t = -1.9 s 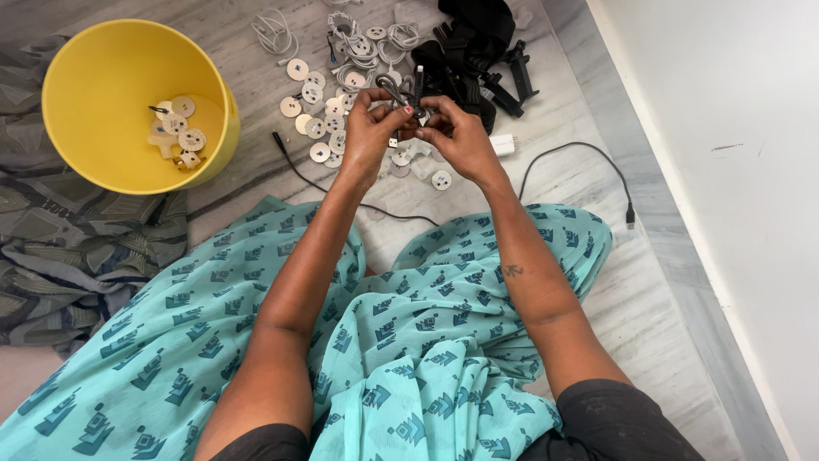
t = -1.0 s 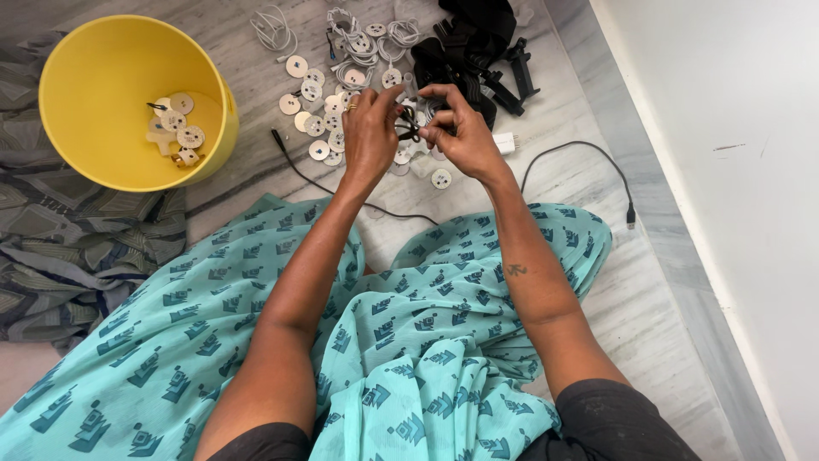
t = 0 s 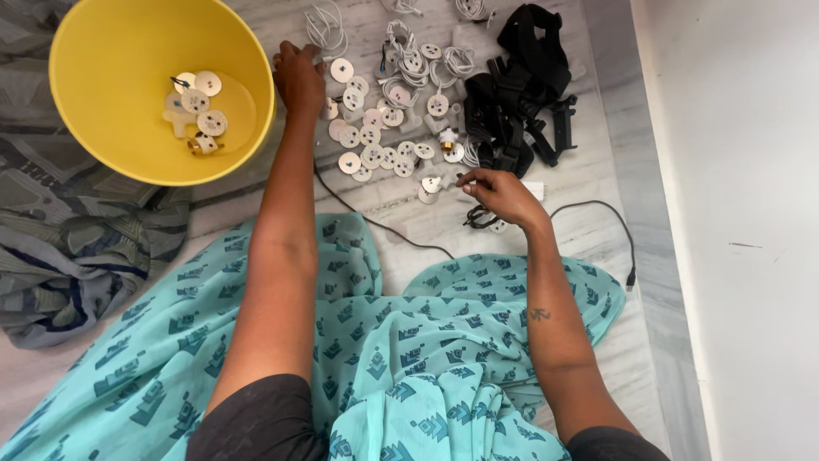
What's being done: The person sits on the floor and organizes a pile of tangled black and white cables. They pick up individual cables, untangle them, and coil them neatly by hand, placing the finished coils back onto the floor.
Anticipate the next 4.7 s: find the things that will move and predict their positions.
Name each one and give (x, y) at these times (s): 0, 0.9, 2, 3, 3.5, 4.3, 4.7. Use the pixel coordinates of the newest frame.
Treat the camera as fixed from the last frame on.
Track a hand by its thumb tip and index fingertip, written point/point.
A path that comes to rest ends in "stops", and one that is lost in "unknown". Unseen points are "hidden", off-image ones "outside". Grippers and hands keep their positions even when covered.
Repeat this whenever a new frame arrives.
dark grey USB cable: (482, 215) (495, 198) stops
white USB cable: (325, 29) (524, 196) (670, 164) (657, 175) (541, 202) (574, 143) (542, 120)
left hand: (320, 69)/(315, 56) (483, 136)/(495, 128) (505, 182)/(503, 164) (504, 180)/(509, 160) (497, 160)/(497, 151) (480, 138)/(477, 138) (477, 125)/(474, 125)
right hand: (464, 189)/(460, 184) (499, 161)/(497, 153) (521, 163)/(524, 159) (515, 163)/(519, 160) (497, 168)/(502, 171) (557, 129)/(578, 116) (530, 136)/(545, 121)

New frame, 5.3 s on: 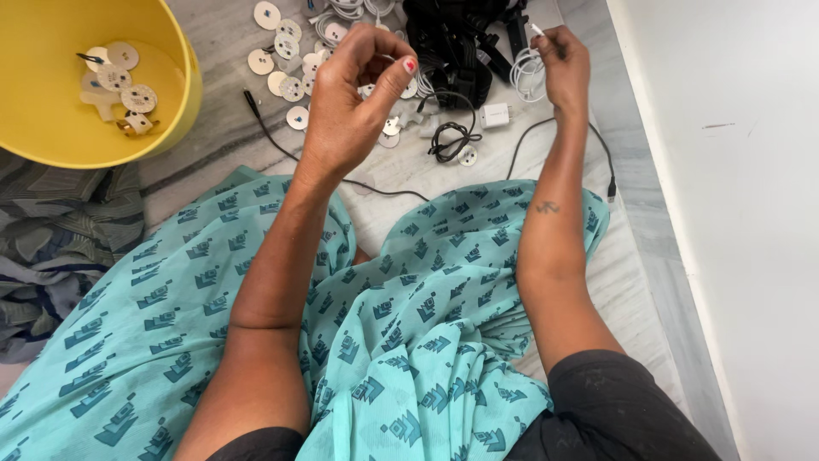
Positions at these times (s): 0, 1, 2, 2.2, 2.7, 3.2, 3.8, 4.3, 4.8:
white USB cable: (527, 72) (487, 79) (490, 75) (480, 81) (444, 71) (449, 67) (447, 69) (447, 78) (447, 81)
left hand: (412, 64)/(408, 65) (480, 131)/(443, 75) (475, 130)/(481, 101) (479, 127)/(485, 104) (449, 90)/(443, 67) (452, 96)/(449, 65) (448, 94)/(445, 79) (434, 87)/(431, 68) (433, 86)/(427, 73)
right hand: (538, 37)/(535, 39) (548, 20)/(526, 15) (551, 27)/(527, 17) (534, 30)/(510, 26) (460, 80)/(462, 55) (468, 67)/(468, 46) (453, 81)/(466, 61) (451, 82)/(451, 69) (449, 83)/(450, 69)

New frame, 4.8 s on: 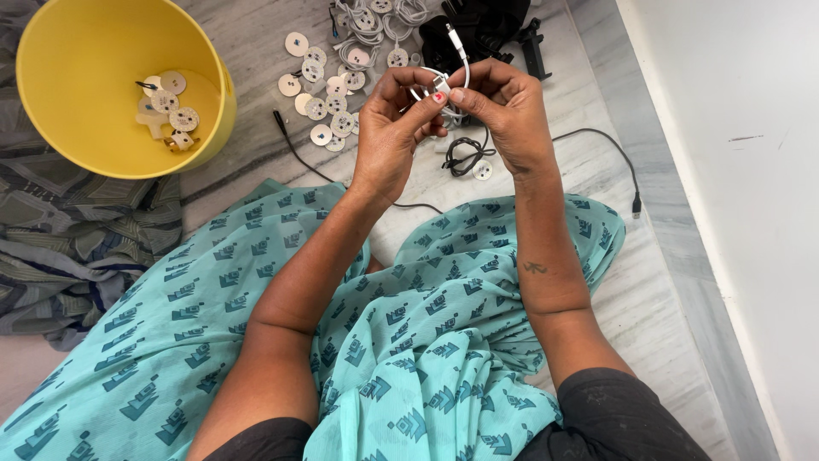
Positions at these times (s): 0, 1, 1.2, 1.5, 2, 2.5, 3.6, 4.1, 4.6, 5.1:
dark grey USB cable: (465, 155) (465, 155) (465, 155) (465, 155) (452, 153) (407, 112) (397, 87) (382, 89) (391, 118) (392, 129)
white USB cable: (435, 85) (467, 68) (524, 60) (563, 76) (549, 88) stops
left hand: (438, 96)/(433, 85) (458, 115)/(436, 52) (449, 107)/(435, 58) (441, 135)/(438, 120) (433, 157)/(429, 151) (401, 89)/(402, 93) (433, 95)/(412, 81) (366, 66)/(369, 68) (391, 76)/(396, 83) (408, 87)/(405, 94)
right hand: (454, 93)/(454, 81) (486, 75)/(491, 65) (539, 64)/(546, 56) (574, 76)/(579, 62) (465, 146)/(476, 116) (460, 124)/(454, 95) (444, 86)/(436, 91) (514, 65)/(496, 84) (460, 87)/(456, 85) (440, 94)/(427, 117)

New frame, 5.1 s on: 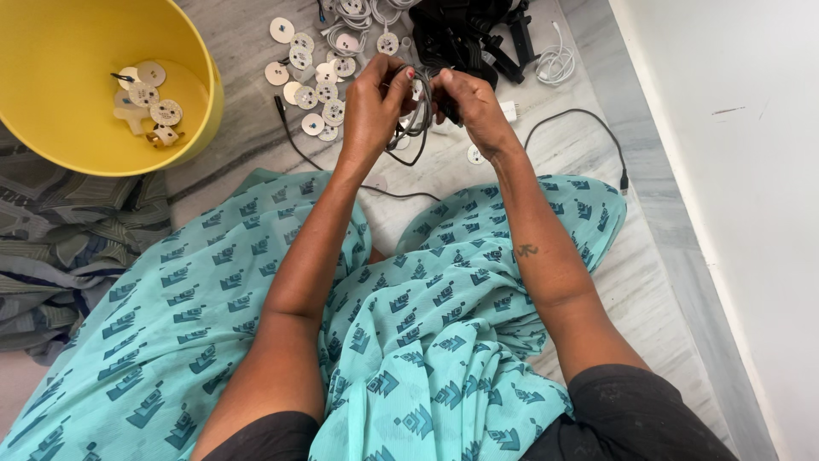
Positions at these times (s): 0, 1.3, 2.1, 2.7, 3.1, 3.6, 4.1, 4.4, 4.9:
dark grey USB cable: (415, 109) (458, 88) (440, 103) (441, 96) (468, 74) (444, 102) (447, 99) (442, 95) (451, 101)
left hand: (410, 69)/(407, 76) (331, 36)/(350, 34) (421, 90)/(418, 79) (425, 70)/(415, 53) (400, 101)/(383, 133) (335, 44)/(343, 35) (322, 28)/(321, 14) (408, 88)/(411, 80) (445, 115)/(440, 74)
right hand: (443, 75)/(430, 100) (480, 52)/(468, 61) (448, 76)/(437, 84) (456, 68)/(444, 73) (505, 51)/(485, 51) (466, 77)/(452, 81) (454, 71)/(443, 79) (452, 72)/(438, 80) (446, 85)/(438, 85)

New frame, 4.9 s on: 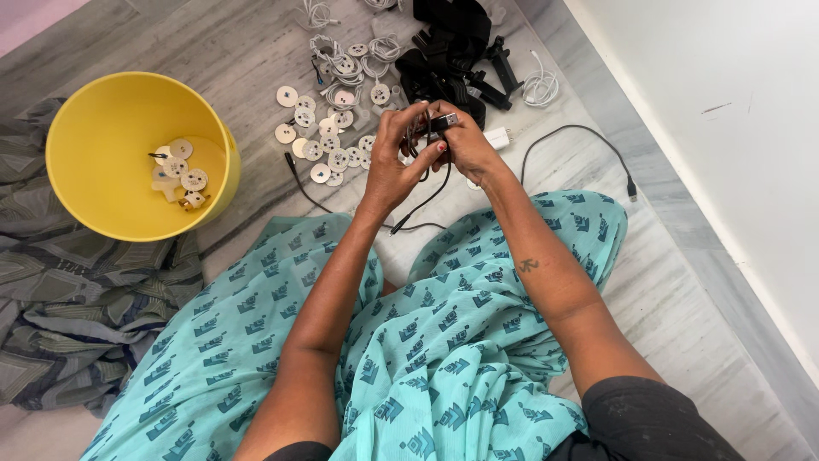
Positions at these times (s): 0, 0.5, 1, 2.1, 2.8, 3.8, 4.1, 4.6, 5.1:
dark grey USB cable: (427, 136) (424, 139) (427, 128) (452, 133) (458, 108) (379, 108) (322, 100) (332, 125) (388, 146)
left hand: (433, 146)/(421, 111) (423, 131)/(423, 110) (436, 139)/(433, 116) (103, 158)/(119, 119) (408, 124)/(401, 112) (346, 102)/(349, 107) (275, 89)/(281, 95) (297, 99)/(308, 90) (365, 107)/(377, 97)
right hand: (433, 119)/(425, 120) (425, 115)/(417, 118) (428, 118)/(414, 124) (447, 121)/(443, 115) (459, 105)/(453, 79) (539, 65)/(531, 60) (681, 76)/(673, 69) (544, 59)/(607, 44) (409, 144)/(405, 139)

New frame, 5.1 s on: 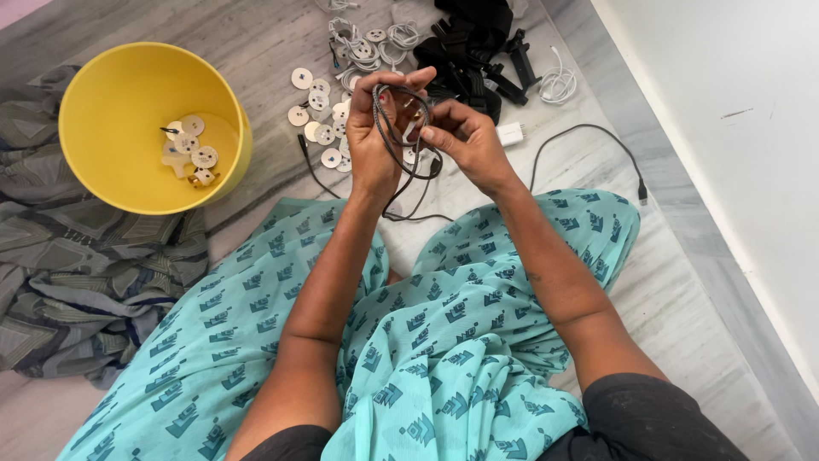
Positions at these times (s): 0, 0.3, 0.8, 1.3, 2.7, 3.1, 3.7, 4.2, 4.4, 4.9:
dark grey USB cable: (404, 131) (431, 98) (428, 106) (437, 126) (420, 128) (411, 123) (448, 75) (424, 73) (401, 82) (430, 85)
left hand: (385, 89)/(397, 79) (396, 92)/(413, 82) (419, 104)/(400, 81) (419, 105)/(417, 106) (397, 95)/(399, 105) (380, 87)/(385, 93) (431, 52)/(419, 50) (433, 104)/(429, 93) (437, 115)/(421, 110) (400, 86)/(403, 87)
right hand: (427, 130)/(422, 126) (461, 107)/(458, 103) (459, 109)/(464, 104) (449, 106)/(456, 98) (486, 83)/(484, 77) (541, 68)/(518, 66) (464, 87)/(449, 94) (451, 72)/(440, 92) (429, 86)/(449, 82) (473, 66)/(459, 81)

